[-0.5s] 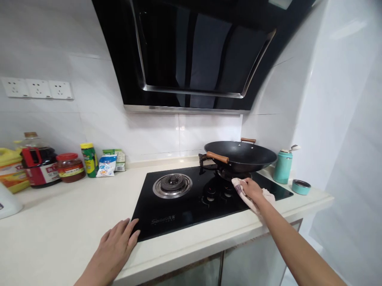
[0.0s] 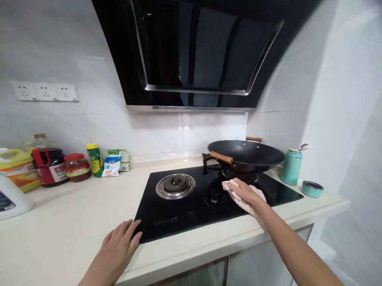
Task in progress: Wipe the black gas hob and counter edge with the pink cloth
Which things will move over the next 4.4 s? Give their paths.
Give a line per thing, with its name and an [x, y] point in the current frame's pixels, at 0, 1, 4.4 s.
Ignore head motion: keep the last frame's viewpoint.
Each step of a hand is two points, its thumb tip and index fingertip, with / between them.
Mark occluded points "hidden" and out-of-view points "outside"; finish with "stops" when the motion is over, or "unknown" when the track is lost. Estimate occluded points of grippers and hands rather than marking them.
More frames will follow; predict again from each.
pink cloth: [244, 197] hidden [258, 203]

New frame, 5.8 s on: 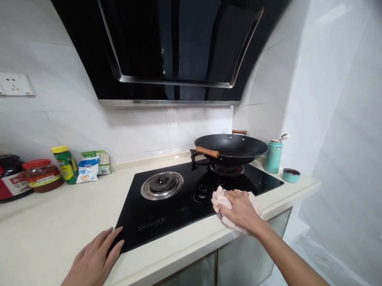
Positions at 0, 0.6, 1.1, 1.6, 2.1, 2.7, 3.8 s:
pink cloth: [234, 208] [217, 205] [220, 215] [159, 226] [169, 216] [176, 218] [203, 182]
left hand: [115, 246]/[120, 230] [115, 247]/[122, 232] [115, 248]/[123, 231] [114, 248]/[123, 232] [115, 246]/[121, 230] [154, 226]/[157, 210] [209, 187]/[209, 179]
right hand: [219, 205]/[222, 203] [193, 199]/[205, 187] [198, 210]/[203, 204] [134, 241]/[143, 224] [161, 223]/[165, 208] [232, 194]/[229, 194] [249, 189]/[248, 191]

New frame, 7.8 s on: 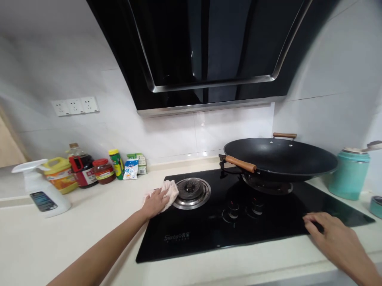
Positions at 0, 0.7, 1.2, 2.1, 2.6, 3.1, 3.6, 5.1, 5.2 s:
pink cloth: [164, 195] [190, 222] [211, 199] [226, 191] [210, 202] [211, 240] [265, 258] outside outside
left hand: [167, 200]/[170, 193] [203, 236]/[203, 218] [220, 202]/[223, 194] [236, 196]/[237, 189] [220, 210]/[220, 204] [232, 268]/[233, 242] outside/[300, 254] outside/[108, 271] [89, 270]/[100, 262]

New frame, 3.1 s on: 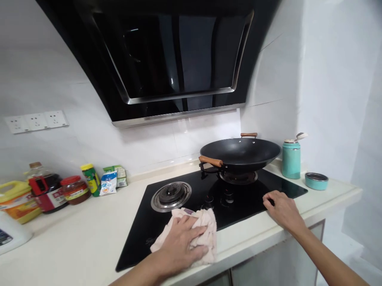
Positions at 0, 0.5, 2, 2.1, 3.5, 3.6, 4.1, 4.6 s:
pink cloth: [190, 234] [233, 238] outside outside [191, 224] [192, 222] [200, 201] [206, 189]
left hand: [207, 253]/[209, 232] [262, 267]/[257, 227] outside outside/[74, 285] [198, 216]/[193, 198] [194, 217]/[189, 201] [200, 198]/[204, 190] [209, 189]/[209, 183]

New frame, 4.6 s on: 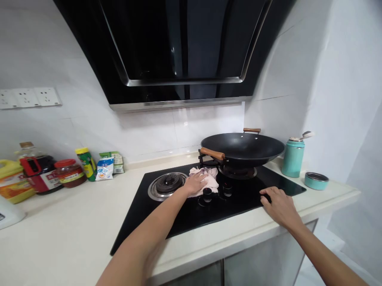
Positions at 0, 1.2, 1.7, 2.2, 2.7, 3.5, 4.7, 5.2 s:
pink cloth: [204, 180] [149, 227] [184, 250] [223, 226] [220, 218] [258, 199] [209, 186] [206, 182]
left hand: [207, 181]/[207, 175] [146, 249]/[149, 228] [170, 267]/[179, 245] [131, 242]/[138, 234] [134, 247]/[139, 232] [135, 251]/[140, 233] stops
right hand: [264, 196]/[261, 195] [215, 207]/[210, 204] [176, 231]/[181, 230] [208, 216]/[215, 208] [198, 211]/[209, 189] [241, 183]/[242, 184] [218, 193]/[217, 184] [213, 189]/[213, 180]

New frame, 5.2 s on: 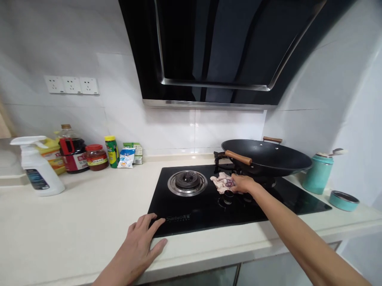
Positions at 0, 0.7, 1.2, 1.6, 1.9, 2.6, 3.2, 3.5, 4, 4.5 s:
pink cloth: [224, 184] [205, 190] [196, 201] [211, 219] [232, 229] [239, 225] [241, 224] [243, 229] [256, 226] [302, 214]
right hand: [232, 191]/[231, 183] [207, 200]/[207, 186] [199, 211]/[198, 199] [218, 235]/[217, 217] [243, 242]/[240, 223] [247, 196]/[247, 197] [236, 194]/[239, 200] [243, 199]/[240, 193] [251, 215]/[252, 208] [304, 206]/[314, 204]

